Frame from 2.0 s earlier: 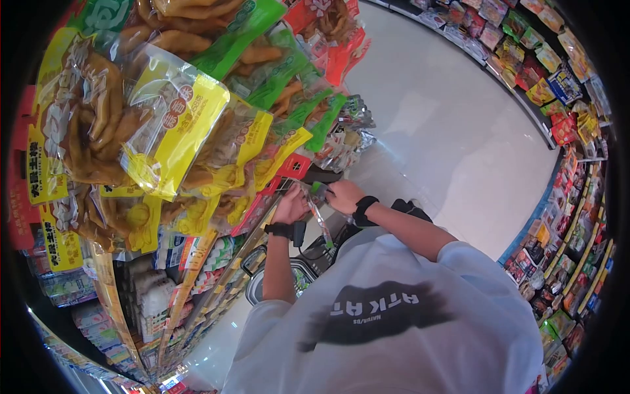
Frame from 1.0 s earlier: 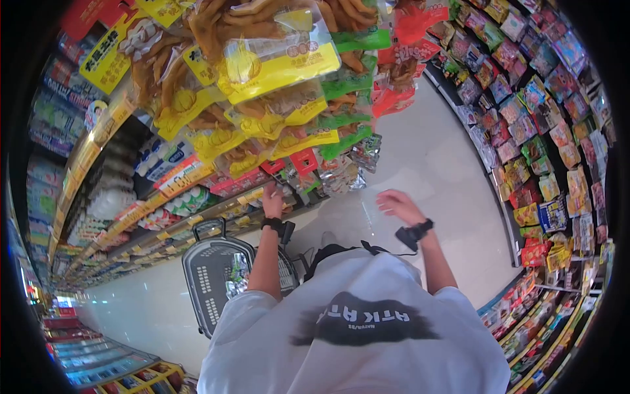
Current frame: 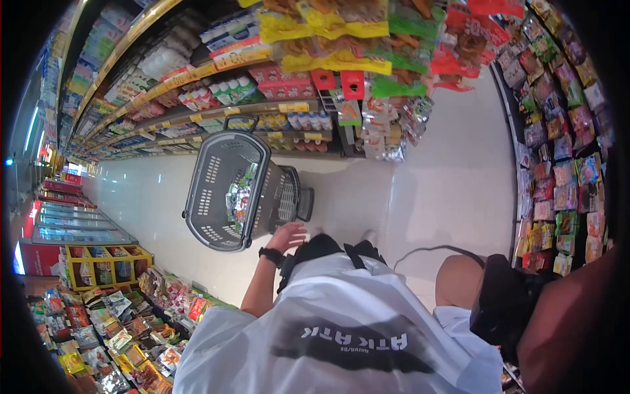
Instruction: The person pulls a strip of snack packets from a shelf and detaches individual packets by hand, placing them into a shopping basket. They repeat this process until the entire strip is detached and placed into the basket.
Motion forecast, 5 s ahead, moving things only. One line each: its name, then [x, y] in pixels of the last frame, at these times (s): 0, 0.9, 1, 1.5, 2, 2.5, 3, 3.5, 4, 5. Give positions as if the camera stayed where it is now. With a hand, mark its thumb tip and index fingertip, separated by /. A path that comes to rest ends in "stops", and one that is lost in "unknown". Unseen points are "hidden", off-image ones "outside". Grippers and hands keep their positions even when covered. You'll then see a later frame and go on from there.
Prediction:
green and silver snack packet: hidden hidden hidden hidden [250, 196] [232, 199] [320, 222] [417, 213] [437, 182] [406, 175]
pink hanging strip with snack packets: hidden hidden hidden hidden hidden hidden hidden [442, 124] [437, 109] [424, 119]
left hand: [297, 225]/[303, 225] [230, 225]/[237, 223] [228, 221]/[235, 220] [248, 211]/[249, 206] [254, 208]/[258, 206] [229, 214]/[226, 212] [301, 239]/[312, 234] [397, 203]/[401, 203] [432, 137]/[438, 127] [411, 148]/[412, 148]
right hand: [552, 302]/[557, 285] [147, 294]/[138, 281] [106, 300]/[96, 288] [209, 256]/[215, 246] [219, 267]/[223, 262] [235, 260]/[238, 256] [322, 223]/[323, 215] [414, 214]/[415, 209] [433, 186]/[439, 187] [410, 184]/[410, 183]

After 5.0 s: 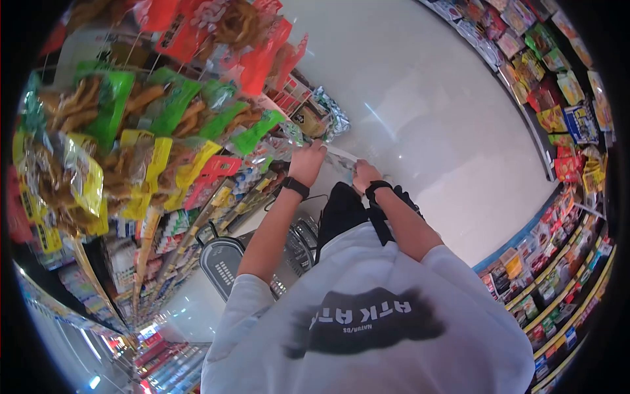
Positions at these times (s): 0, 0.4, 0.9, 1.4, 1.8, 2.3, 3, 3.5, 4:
green and silver snack packet: [345, 166] [338, 170] [334, 177] [345, 179] [357, 196] [362, 200] stops
pink hanging strip with snack packets: [293, 133] [290, 142] [288, 147] [293, 145] [311, 150] [317, 155] stops
left hand: [316, 157]/[318, 155] [314, 168]/[317, 167] [310, 173]/[314, 172] [316, 173]/[321, 170] [349, 211]/[347, 201] [349, 194]/[353, 191] [347, 189]/[356, 188] stops
right hand: [355, 173]/[355, 169] [356, 184]/[355, 174] [356, 195]/[355, 179] [360, 194]/[356, 186] [361, 201]/[356, 194] [366, 205]/[359, 199] [358, 192]/[370, 192] stops

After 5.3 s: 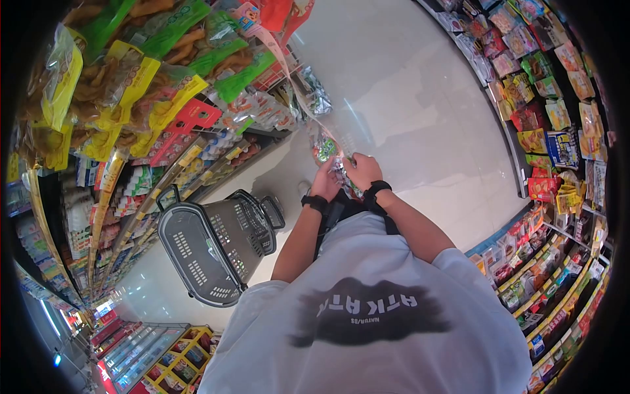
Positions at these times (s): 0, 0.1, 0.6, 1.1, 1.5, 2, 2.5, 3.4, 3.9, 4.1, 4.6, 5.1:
green and silver snack packet: [345, 177] [345, 177] [343, 177] [344, 175] [345, 177] [346, 174] [329, 153] hidden hidden hidden hidden hidden
pink hanging strip with snack packets: [311, 118] [311, 118] [309, 119] [306, 114] [303, 113] [306, 110] [288, 99] hidden hidden hidden hidden hidden
green and silver snack packet: hidden hidden hidden hidden hidden hidden hidden hidden hidden hidden [213, 257] [219, 246]
left hand: [330, 158]/[340, 160] [330, 158]/[340, 160] [332, 159]/[341, 160] [333, 158]/[342, 157] [334, 159]/[341, 157] [338, 156]/[343, 154] [330, 166]/[326, 159] [229, 256]/[238, 248] [207, 275]/[211, 270] [224, 263]/[229, 262] [212, 256]/[217, 251] [213, 256]/[219, 251]
right hand: [345, 160]/[354, 165] [344, 160]/[353, 165] [344, 161]/[353, 165] [345, 160]/[351, 165] [345, 162]/[349, 164] [350, 161]/[356, 158] [320, 121]/[323, 120] [309, 187]/[310, 189] [217, 250]/[223, 246] [202, 283]/[206, 278] [221, 283]/[218, 279] [227, 281]/[227, 278]

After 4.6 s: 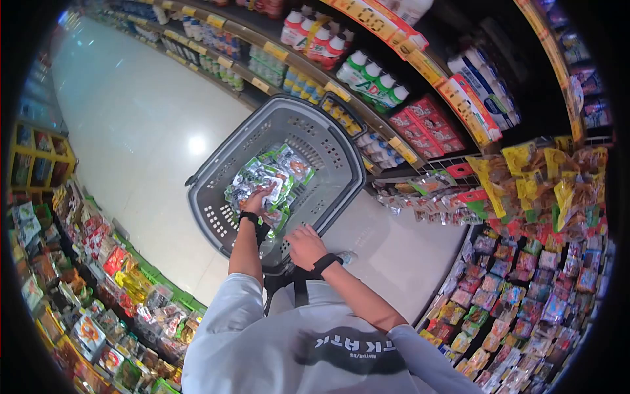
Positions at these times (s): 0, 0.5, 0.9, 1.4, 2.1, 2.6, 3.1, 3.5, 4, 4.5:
pink hanging strip with snack packets: hidden hidden hidden hidden [484, 241] [481, 233] [489, 228] [488, 225] [494, 228] [496, 225]
green and silver snack packet: [258, 187] [267, 184] [279, 195] [383, 245] [435, 292] [446, 283] [465, 261] [480, 238] [487, 237] [488, 231]
left hand: [269, 191]/[264, 187] [251, 183]/[256, 185] [257, 187]/[262, 185] [372, 266]/[373, 249] [439, 296]/[436, 292] [467, 230]/[466, 219] [475, 222]/[473, 219] [472, 223]/[472, 217] [480, 228]/[478, 224] [478, 232]/[480, 227]
right hand: [293, 248]/[288, 239] [293, 251]/[292, 245] [295, 245]/[292, 235] [383, 254]/[375, 245] [435, 285]/[432, 280] [448, 282]/[445, 280] [468, 261]/[463, 261] [481, 242]/[478, 242] [491, 238]/[488, 239] [501, 234]/[496, 232]

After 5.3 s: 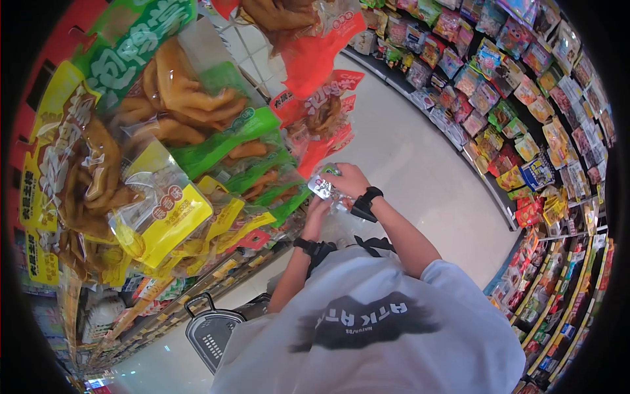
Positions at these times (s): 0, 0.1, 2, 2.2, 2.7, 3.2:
left hand: [328, 200]/[329, 189] [326, 197]/[328, 189] [472, 368]/[483, 359] [474, 393]/[482, 389] outside [274, 360]/[271, 355]
right hand: [325, 175]/[330, 173] [326, 176]/[331, 174] [424, 288]/[424, 289] [411, 290]/[409, 292] [388, 312]/[388, 311] [258, 379]/[257, 376]

